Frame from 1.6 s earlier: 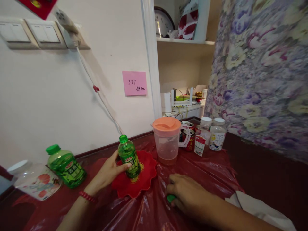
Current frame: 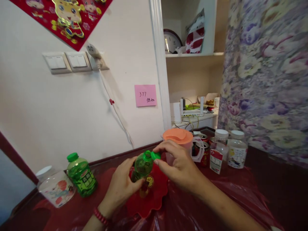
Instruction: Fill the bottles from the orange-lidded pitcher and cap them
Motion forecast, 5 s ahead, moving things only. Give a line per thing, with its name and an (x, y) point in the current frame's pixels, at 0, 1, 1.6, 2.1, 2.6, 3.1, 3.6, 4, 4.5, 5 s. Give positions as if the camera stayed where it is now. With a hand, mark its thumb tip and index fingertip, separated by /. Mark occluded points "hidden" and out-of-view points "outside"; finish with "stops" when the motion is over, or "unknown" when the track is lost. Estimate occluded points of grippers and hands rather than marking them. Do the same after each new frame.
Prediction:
green tea bottle: (143, 167) (144, 172) (145, 172) (146, 171) (145, 172) (145, 172) (146, 172) (144, 174) (152, 176) (166, 183)
green bottle cap: (155, 156) (155, 161) (157, 162) (156, 161) (156, 160) (156, 162) (157, 162) (157, 162) (158, 159) (168, 155)
left hand: (143, 177)/(142, 158) (144, 181)/(147, 162) (143, 181)/(147, 162) (146, 182)/(147, 163) (145, 181)/(146, 163) (145, 182)/(147, 163) (145, 181)/(147, 164) (145, 180)/(148, 163) (155, 184)/(151, 168) (164, 195)/(157, 167)
right hand: (158, 160)/(154, 153) (155, 165)/(148, 156) (153, 165)/(161, 165) (159, 166)/(153, 157) (158, 165)/(153, 158) (157, 166)/(152, 158) (154, 167)/(155, 161) (150, 168)/(156, 162) (152, 163)/(156, 156) (163, 159)/(167, 158)

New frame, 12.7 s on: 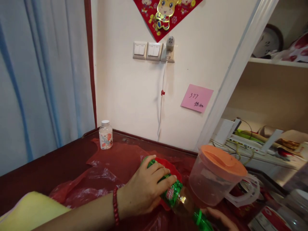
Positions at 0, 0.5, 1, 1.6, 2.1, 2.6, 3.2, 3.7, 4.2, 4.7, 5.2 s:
green tea bottle: (174, 191) (172, 188) (159, 165) (158, 164) (158, 162) (159, 164) (159, 165) stops
clear pitcher with orange lid: (217, 176) (217, 176) (217, 176) (217, 176) (217, 176) (211, 176) (205, 175) (209, 175) (204, 170) (198, 165) (196, 162)
left hand: (163, 192)/(177, 179) (161, 185)/(175, 176) (163, 174)/(161, 158) (160, 175)/(159, 157) (159, 172)/(157, 157) (158, 173)/(158, 157) (157, 177)/(159, 159) (157, 178)/(160, 160) (158, 180)/(159, 162) (159, 182)/(159, 162) (159, 183)/(159, 163)

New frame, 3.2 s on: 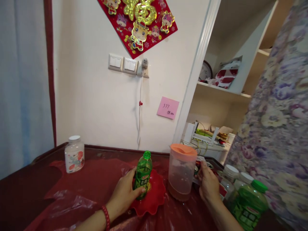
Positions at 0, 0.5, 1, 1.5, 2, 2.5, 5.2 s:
clear pitcher with orange lid: (181, 172) (183, 171) (180, 168) (176, 165) (174, 163) (174, 161) hidden
left hand: (142, 187)/(143, 169) (142, 189)/(144, 170) (144, 191)/(143, 172) (144, 192)/(143, 172) (145, 193)/(143, 173) stops
right hand: (203, 161)/(203, 174) (204, 148)/(207, 162) unknown

